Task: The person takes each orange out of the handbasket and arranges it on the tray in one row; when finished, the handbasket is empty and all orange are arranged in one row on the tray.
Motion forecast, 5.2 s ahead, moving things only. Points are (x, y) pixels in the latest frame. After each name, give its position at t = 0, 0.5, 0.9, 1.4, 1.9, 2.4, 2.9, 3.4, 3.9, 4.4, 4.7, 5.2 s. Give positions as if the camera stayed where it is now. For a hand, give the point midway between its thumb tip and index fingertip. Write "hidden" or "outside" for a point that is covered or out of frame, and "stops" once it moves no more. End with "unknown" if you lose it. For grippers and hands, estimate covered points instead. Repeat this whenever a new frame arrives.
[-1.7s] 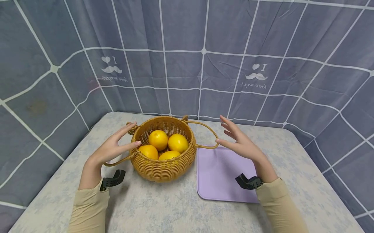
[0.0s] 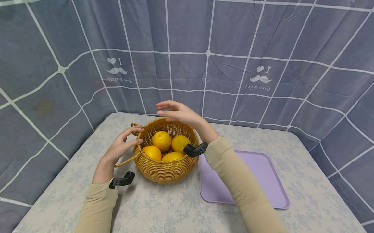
right hand: (156, 110) (150, 115) (152, 121) (153, 129) (155, 133) (156, 137) (157, 138) (158, 142) (156, 142) (157, 141) (156, 138) (155, 134)

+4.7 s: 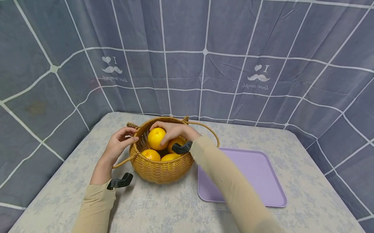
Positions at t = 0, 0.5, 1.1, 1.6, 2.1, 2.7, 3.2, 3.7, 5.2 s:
yellow orange: (158, 138) (156, 135) (165, 130) (180, 133) (201, 141) (216, 153) (220, 167) (218, 171) (210, 169)
right hand: (153, 138) (151, 134) (161, 126) (176, 129) (196, 137) (214, 149) (218, 163) (215, 166) (209, 160)

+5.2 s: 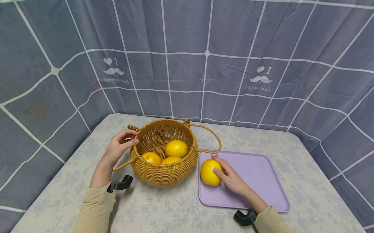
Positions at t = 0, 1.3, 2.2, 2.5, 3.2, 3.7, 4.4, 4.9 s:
right hand: (211, 163) (209, 170) (216, 165) (197, 149) (167, 139) (152, 145) (146, 150) (144, 154)

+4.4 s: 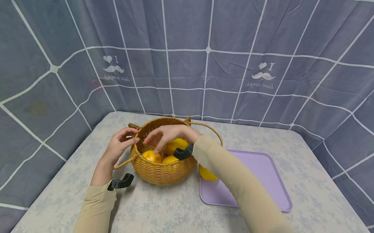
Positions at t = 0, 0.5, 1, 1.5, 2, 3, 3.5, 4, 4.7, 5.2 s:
right hand: (147, 148) (145, 153) (147, 157) (148, 153) (148, 150) (150, 154) stops

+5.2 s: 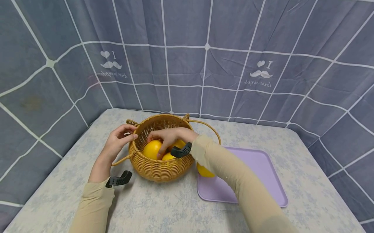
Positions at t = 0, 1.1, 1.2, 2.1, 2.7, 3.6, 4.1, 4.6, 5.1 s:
deep yellow orange: (154, 151) (153, 147) (154, 144) (180, 131) (213, 136) (236, 152) (238, 157) (233, 165) (231, 169)
right hand: (151, 150) (151, 145) (151, 142) (182, 128) (216, 136) (236, 150) (237, 154) (231, 162) (228, 161)

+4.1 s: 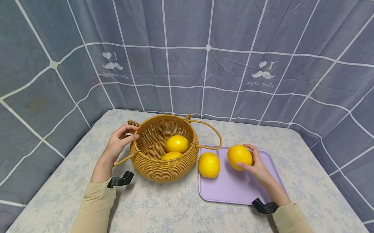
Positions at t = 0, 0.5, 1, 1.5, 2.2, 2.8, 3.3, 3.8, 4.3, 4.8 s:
deep yellow orange: (240, 158) (234, 166) (233, 169) (234, 170) (232, 168) (232, 167) (231, 166) (231, 165) (231, 165) (232, 169)
right hand: (239, 154) (232, 162) (230, 162) (232, 170) (229, 169) (228, 168) (228, 165) (228, 163) (229, 162) (229, 167)

